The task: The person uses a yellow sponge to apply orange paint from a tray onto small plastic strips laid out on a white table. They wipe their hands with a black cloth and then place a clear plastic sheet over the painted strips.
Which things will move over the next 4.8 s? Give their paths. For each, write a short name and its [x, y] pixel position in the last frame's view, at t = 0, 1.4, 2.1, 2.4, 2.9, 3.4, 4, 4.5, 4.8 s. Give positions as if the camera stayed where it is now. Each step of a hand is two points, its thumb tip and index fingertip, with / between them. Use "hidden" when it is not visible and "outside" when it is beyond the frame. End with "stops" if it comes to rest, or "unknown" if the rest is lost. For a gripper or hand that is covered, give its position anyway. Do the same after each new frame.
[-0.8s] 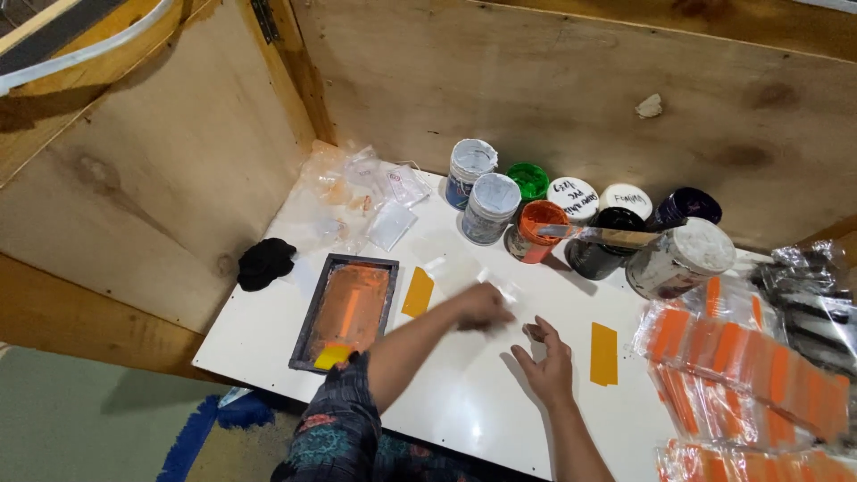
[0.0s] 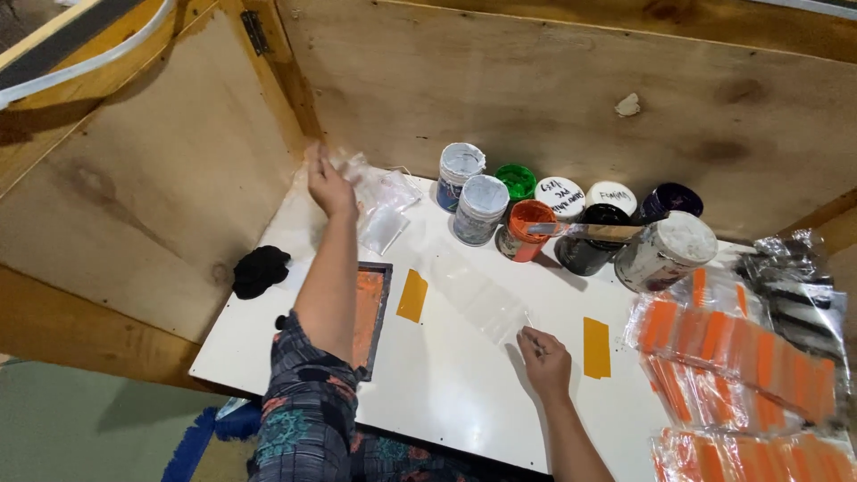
long clear plastic sheet: [479, 300] [490, 302] [503, 325] stops
left hand: [324, 160]/[317, 144] [448, 263]/[443, 250] [436, 292]/[438, 292] [435, 289]/[433, 294] [435, 301]/[423, 287] [468, 320]/[458, 294] [460, 318]/[451, 296] [446, 317]/[449, 298] [455, 323]/[452, 303]
right hand: [522, 338]/[523, 332] [561, 331]/[559, 325] [575, 333]/[573, 332] [577, 332]/[589, 321] [578, 331]/[587, 321] [514, 346]/[532, 321] [530, 348]/[556, 329] [568, 346]/[582, 332] [560, 346]/[577, 332]

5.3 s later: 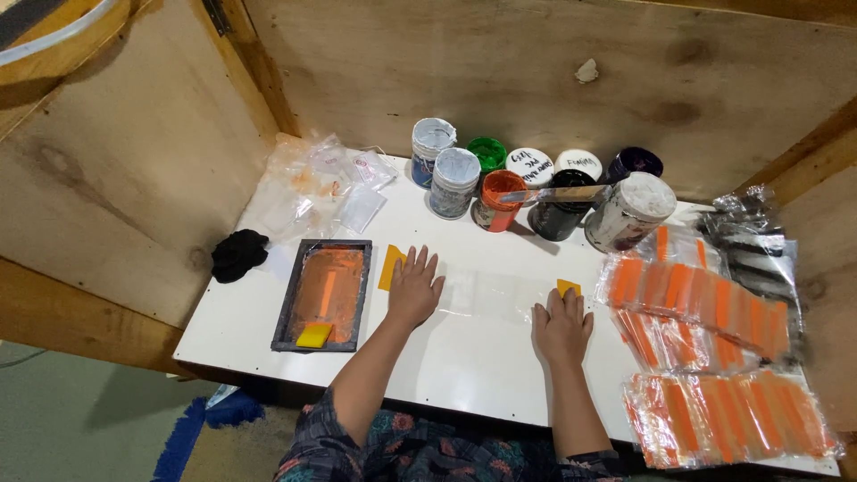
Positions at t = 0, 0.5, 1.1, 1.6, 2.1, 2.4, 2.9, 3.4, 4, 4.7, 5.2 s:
left hand: [442, 275]/[435, 257] [436, 272]/[436, 253] [429, 275]/[433, 259] [429, 271]/[429, 255] [432, 281]/[422, 262] [426, 277]/[421, 259] [434, 283]/[422, 263] [433, 283]/[421, 263] [429, 282]/[416, 261] [440, 289]/[433, 266] [435, 288]/[429, 268]
right hand: [539, 303]/[554, 292] [453, 277]/[464, 260] [456, 284]/[477, 266] [521, 298]/[547, 282] [528, 295]/[550, 281] [532, 294]/[552, 279] [532, 294]/[549, 281] [535, 295]/[550, 281] [542, 295]/[551, 282] [514, 302]/[532, 281] [513, 304]/[534, 283]

